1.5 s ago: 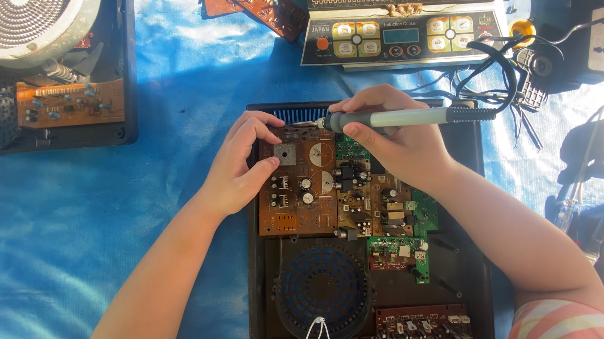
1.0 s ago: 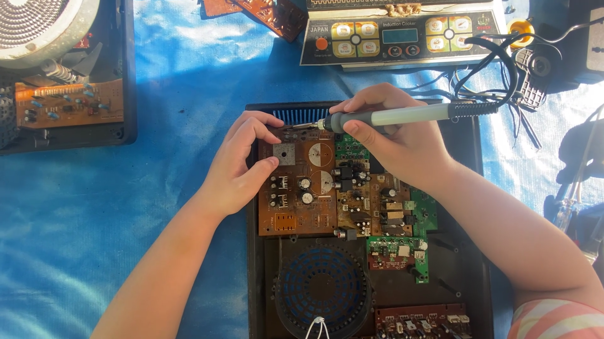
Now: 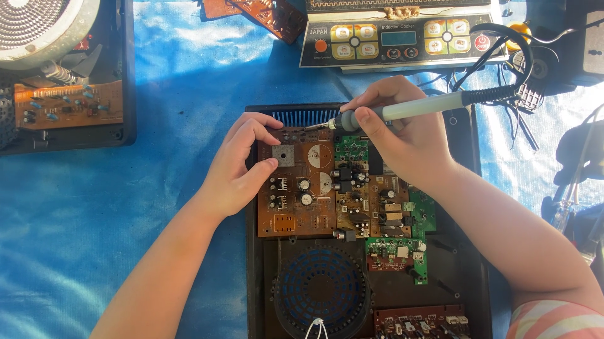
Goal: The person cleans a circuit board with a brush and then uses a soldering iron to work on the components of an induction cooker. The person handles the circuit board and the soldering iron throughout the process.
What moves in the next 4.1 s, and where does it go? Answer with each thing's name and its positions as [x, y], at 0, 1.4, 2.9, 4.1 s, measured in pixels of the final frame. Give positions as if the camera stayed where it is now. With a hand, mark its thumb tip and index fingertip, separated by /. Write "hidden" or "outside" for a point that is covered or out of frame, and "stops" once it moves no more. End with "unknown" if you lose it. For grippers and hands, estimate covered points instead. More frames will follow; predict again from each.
right hand: [357, 111]/[361, 103] [357, 118]/[360, 103] [358, 116]/[369, 91] [359, 115]/[369, 92]

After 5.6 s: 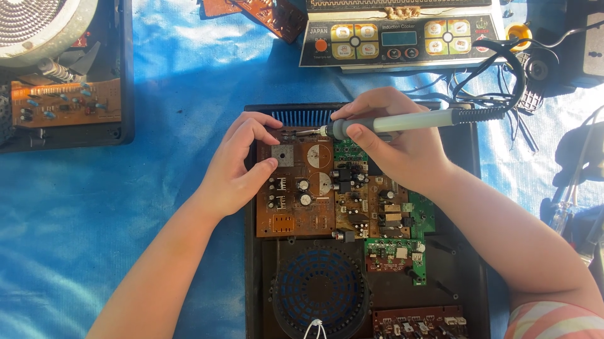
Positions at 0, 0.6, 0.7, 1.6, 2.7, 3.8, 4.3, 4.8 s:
grey and white soldering iron: [395, 122] [390, 117] [391, 115] [390, 115] [403, 100] [415, 96] [417, 87] [425, 85]
right hand: [350, 131]/[351, 111] [346, 126]/[343, 108] [347, 123]/[346, 109] [345, 124]/[345, 106] [360, 111]/[367, 89] [381, 95]/[387, 79] [388, 86]/[363, 98] [397, 82]/[369, 97]

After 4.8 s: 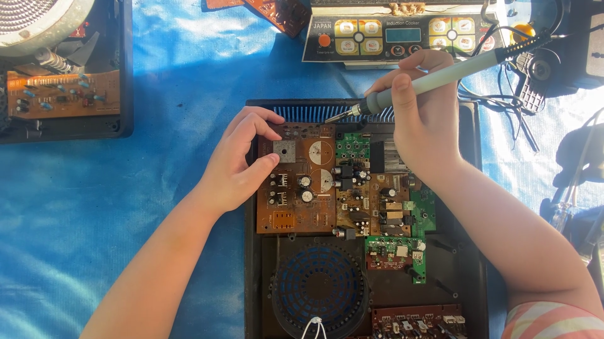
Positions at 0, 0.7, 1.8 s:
grey and white soldering iron: [431, 81] [420, 96] [413, 112]
right hand: [404, 78]/[374, 93] [382, 98]/[388, 79] [367, 115]/[364, 110]

